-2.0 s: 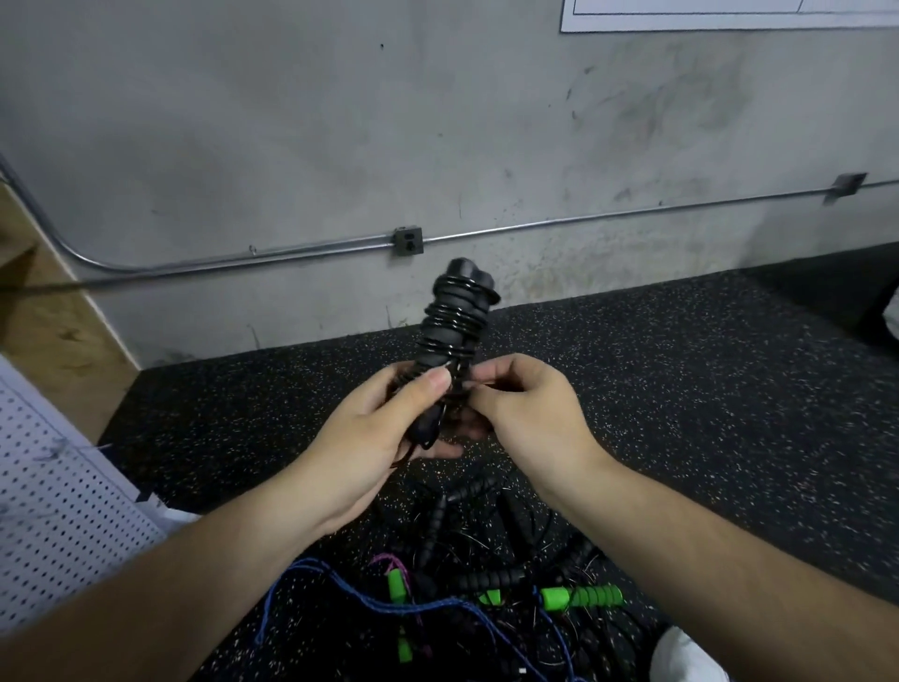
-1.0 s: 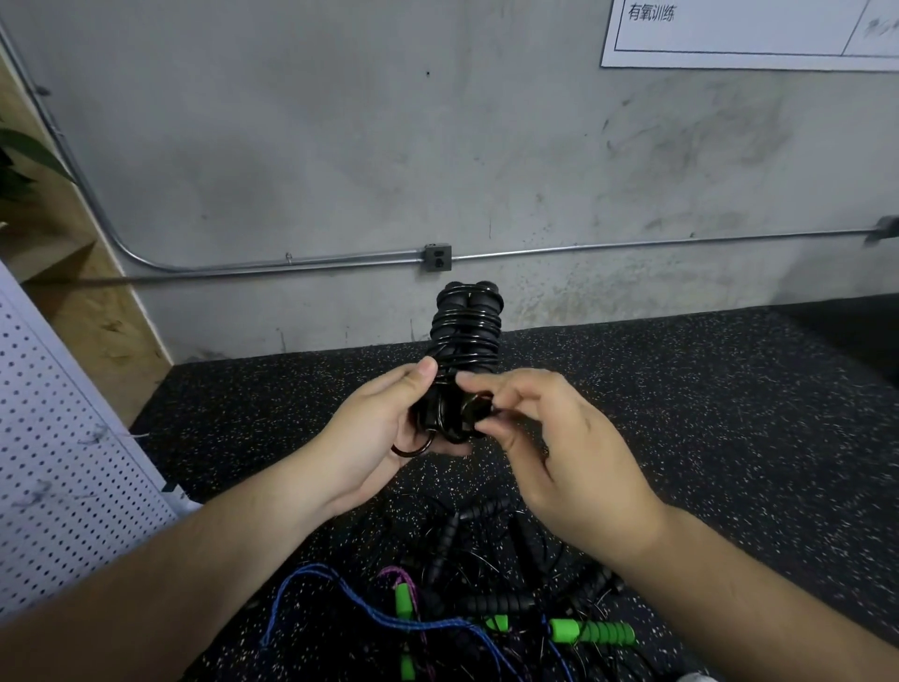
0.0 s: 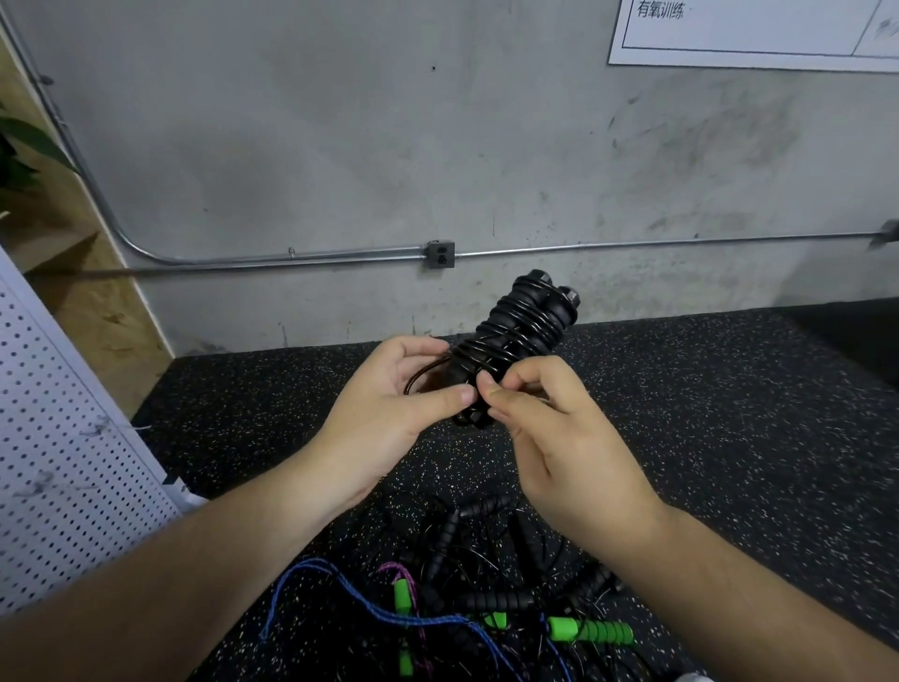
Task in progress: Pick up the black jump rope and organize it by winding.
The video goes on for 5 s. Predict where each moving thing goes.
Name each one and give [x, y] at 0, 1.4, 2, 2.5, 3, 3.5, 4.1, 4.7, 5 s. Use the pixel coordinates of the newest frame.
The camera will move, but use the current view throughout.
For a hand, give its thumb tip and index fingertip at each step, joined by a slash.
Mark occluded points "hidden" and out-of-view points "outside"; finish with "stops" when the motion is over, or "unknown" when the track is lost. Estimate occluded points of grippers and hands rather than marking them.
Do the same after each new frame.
black jump rope with foam handles: [511, 337] [514, 365] [519, 375] [521, 370] [523, 354] [526, 357] [471, 431] [470, 481] [460, 485]
left hand: [474, 400]/[451, 348] [452, 384]/[459, 367] [475, 397]/[470, 378] [484, 401]/[479, 378] [492, 396]/[468, 363] [470, 397]/[469, 391] [454, 390]/[451, 394] [455, 418]/[459, 427] [461, 432]/[462, 437]
right hand: [507, 418]/[484, 382] [506, 399]/[499, 393] [514, 400]/[502, 384] [517, 407]/[501, 389] [498, 407]/[493, 393] [476, 419]/[491, 396] [457, 475]/[463, 403] [430, 506]/[476, 520] [433, 515]/[456, 449]

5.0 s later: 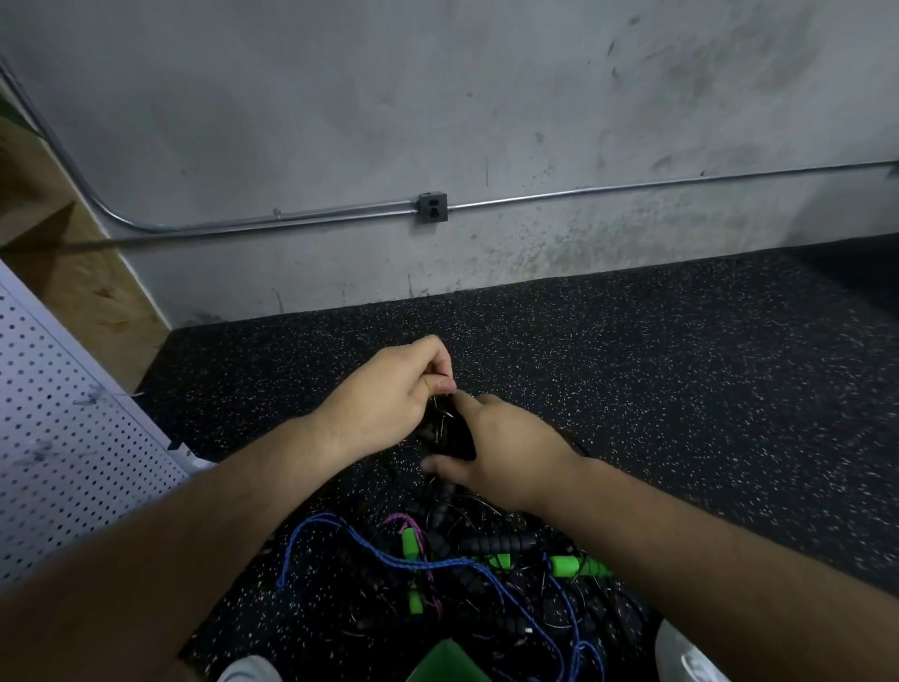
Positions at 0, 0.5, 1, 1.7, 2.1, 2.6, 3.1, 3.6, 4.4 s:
black jump rope with foam handles: [452, 433] [421, 413] [396, 420] [306, 437] [268, 542] [239, 590] stops
left hand: [449, 379]/[450, 384] [415, 335]/[417, 347] [369, 344]/[370, 348] [277, 437]/[275, 417] [249, 551]/[244, 525] [216, 587]/[206, 569] [332, 554]/[332, 543] [450, 526]/[433, 483] [467, 453]/[456, 462]
right hand: [424, 462]/[447, 398] [425, 437]/[433, 371] [415, 464]/[424, 375] [303, 473]/[318, 425] [262, 572]/[283, 528] [253, 595]/[258, 573] [339, 554]/[336, 535] [484, 543]/[485, 513] [472, 454]/[485, 467]

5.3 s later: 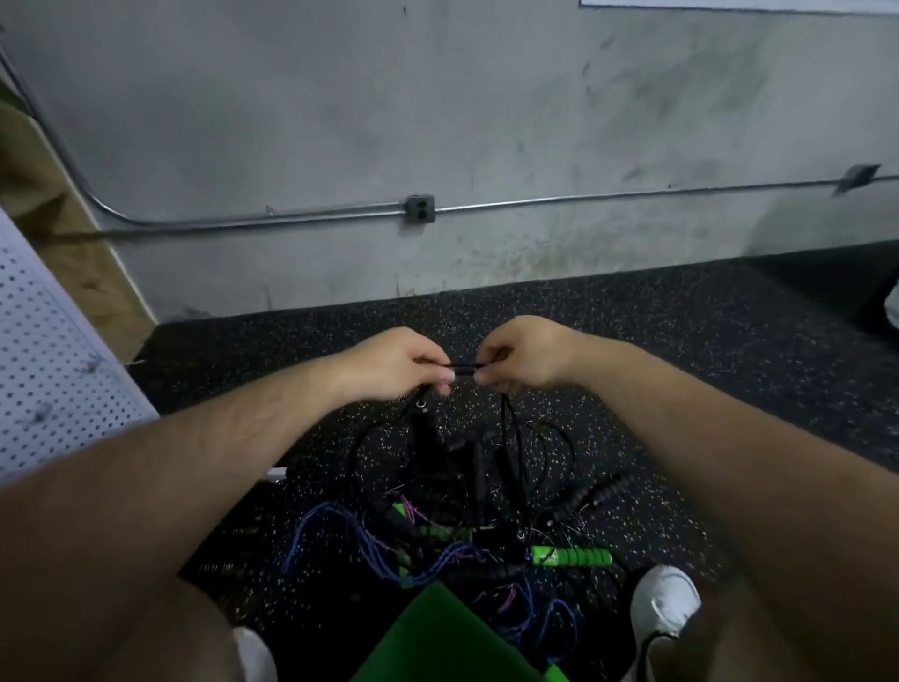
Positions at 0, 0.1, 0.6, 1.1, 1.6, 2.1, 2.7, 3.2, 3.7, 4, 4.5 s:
black jump rope with foam handles: [428, 429] [446, 420] [436, 374] [398, 404] [433, 374] [418, 410] [389, 417] [388, 414] [389, 410] [407, 394] [391, 411]
left hand: [454, 374]/[452, 387] [453, 367]/[453, 379] [449, 291]/[451, 318] [464, 350]/[460, 338] [468, 269]/[479, 291] [470, 326]/[476, 346] [463, 342]/[470, 355] [462, 344]/[462, 364] [468, 339]/[471, 355] [470, 309]/[470, 329] [475, 336]/[477, 354]
right hand: [475, 375]/[483, 379] [480, 361]/[484, 367] [485, 282]/[485, 292] [480, 300]/[475, 313] [464, 381]/[467, 381] [498, 226]/[490, 230] [511, 214]/[500, 228] [534, 238]/[522, 249] [549, 207]/[538, 222] [483, 288]/[474, 291] [549, 200]/[528, 217]

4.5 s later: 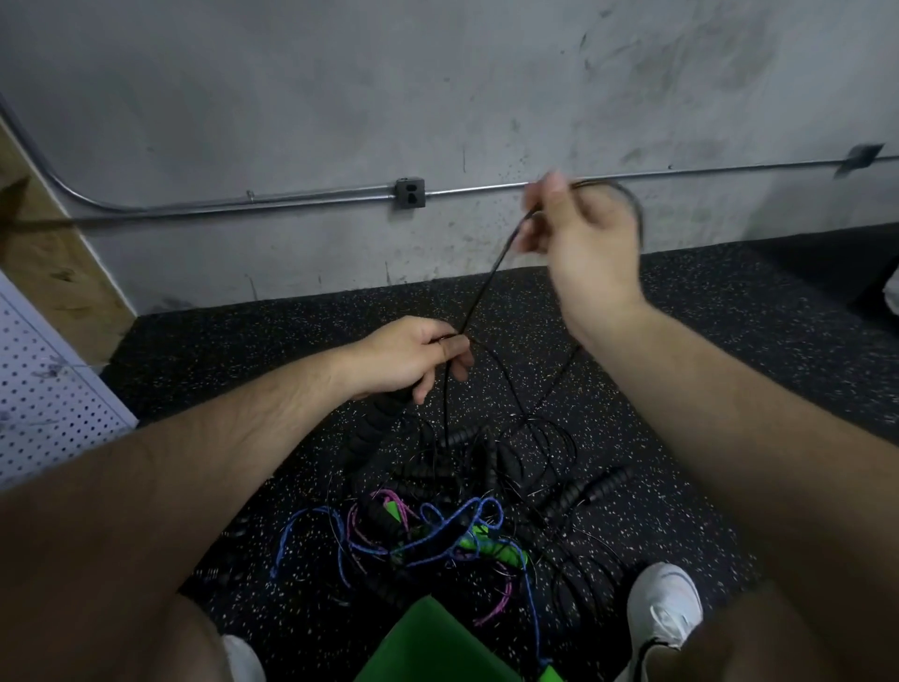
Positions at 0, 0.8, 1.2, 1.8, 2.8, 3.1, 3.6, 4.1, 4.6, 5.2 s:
black jump rope with foam handles: [377, 419] [397, 397] [398, 399] [399, 425] [405, 418] [417, 403] [422, 390] [449, 373] [433, 366] [440, 374]
left hand: [467, 338]/[469, 358] [476, 306]/[493, 311] [472, 310]/[472, 336] [481, 345]/[486, 367] [492, 342]/[494, 359] [484, 318]/[481, 343] [472, 333]/[478, 350] [466, 298]/[481, 320] [411, 306]/[430, 326] [428, 399]/[445, 326]
right hand: [548, 189]/[524, 208] [458, 283]/[453, 299] [496, 246]/[508, 232] [616, 125]/[585, 147] [581, 162]/[563, 179] [489, 299]/[490, 313] [547, 219]/[538, 224] [410, 390]/[457, 344] [430, 414]/[456, 358] [441, 418]/[449, 361]

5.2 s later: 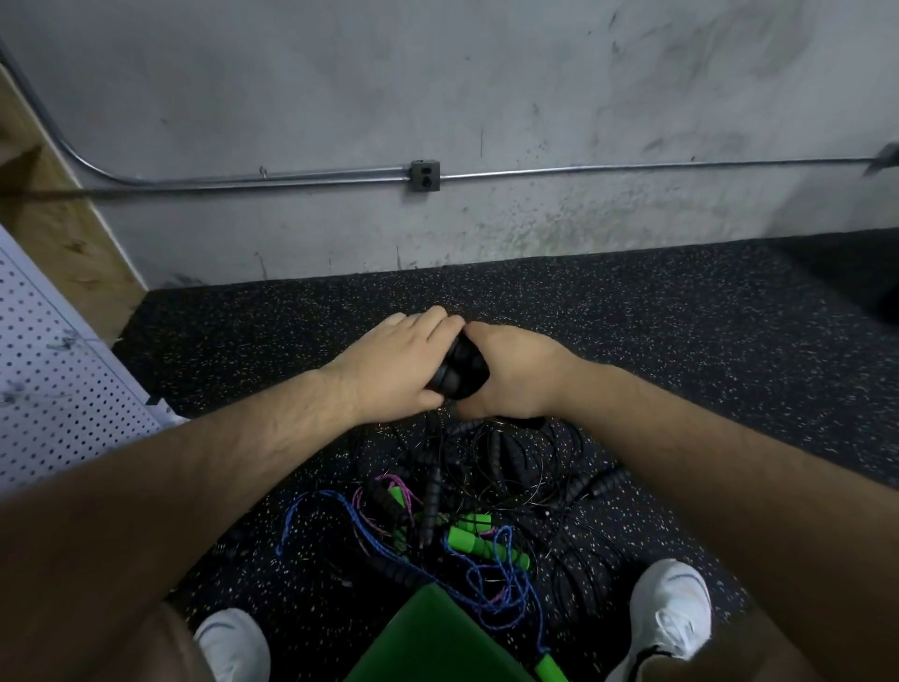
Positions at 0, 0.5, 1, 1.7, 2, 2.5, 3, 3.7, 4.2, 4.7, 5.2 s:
black jump rope with foam handles: [455, 366] [453, 343] [422, 315] [374, 293] [396, 325] [423, 336] [429, 341] [460, 341] [389, 299] [431, 369] [434, 326]
left hand: [442, 390]/[462, 317] [447, 369]/[451, 292] [440, 337]/[465, 277] [383, 309]/[405, 257] [399, 348]/[437, 292] [426, 366]/[445, 281] [436, 370]/[434, 287] [464, 370]/[451, 298] [394, 328]/[377, 263] [433, 396]/[437, 328] [440, 361]/[426, 286]
right hand: [455, 410]/[465, 352] [477, 370]/[478, 314] [409, 379]/[435, 339] [387, 359]/[391, 381] [471, 337]/[473, 356] [454, 331]/[485, 331] [464, 337]/[475, 322] [495, 310]/[487, 310] [411, 384]/[415, 417] [485, 280]/[485, 290] [452, 377]/[447, 405]

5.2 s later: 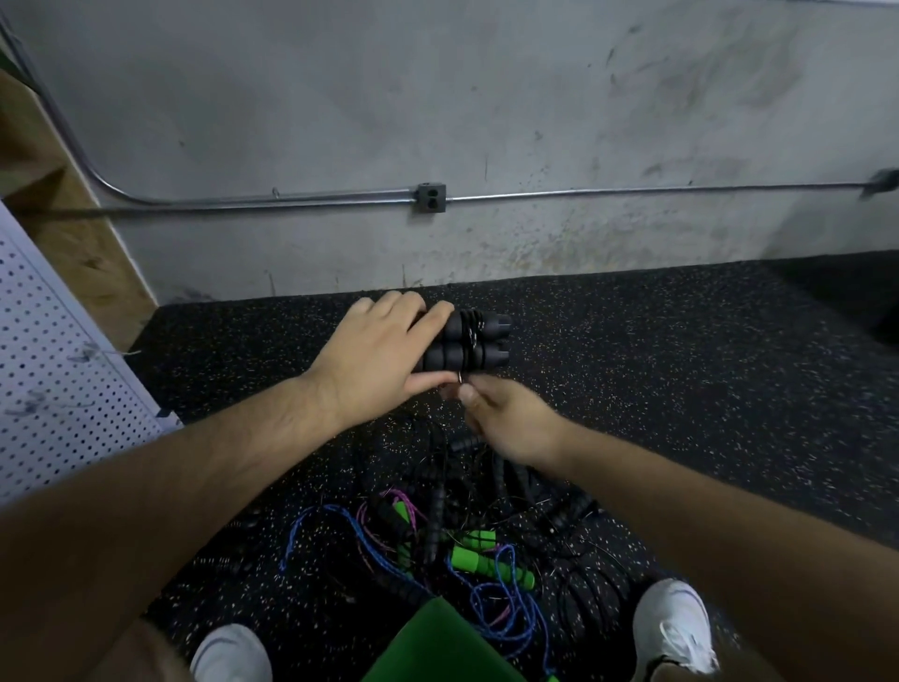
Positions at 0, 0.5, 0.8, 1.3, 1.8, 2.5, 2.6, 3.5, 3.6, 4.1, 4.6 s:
black jump rope with foam handles: [444, 340] [436, 360] [479, 395] [458, 346] [446, 347] [499, 355] [477, 336] [471, 388] [486, 396] [481, 345] [423, 337]
left hand: [449, 374]/[436, 302] [436, 394]/[436, 326] [485, 432]/[487, 354] [454, 374]/[456, 299] [437, 368]/[456, 299] [484, 394]/[494, 310] [472, 371]/[472, 289] [456, 414]/[480, 349] [470, 424]/[493, 355] [466, 382]/[470, 308] [405, 359]/[420, 298]
right hand: [460, 390]/[456, 416] [478, 339]/[487, 357] [509, 336]/[512, 342] [464, 376]/[458, 405] [484, 373]/[499, 390] [511, 354]/[506, 366] [488, 360]/[482, 391] [499, 319]/[492, 330] [508, 322]/[501, 332] [470, 381]/[461, 410] [436, 424]/[452, 452]

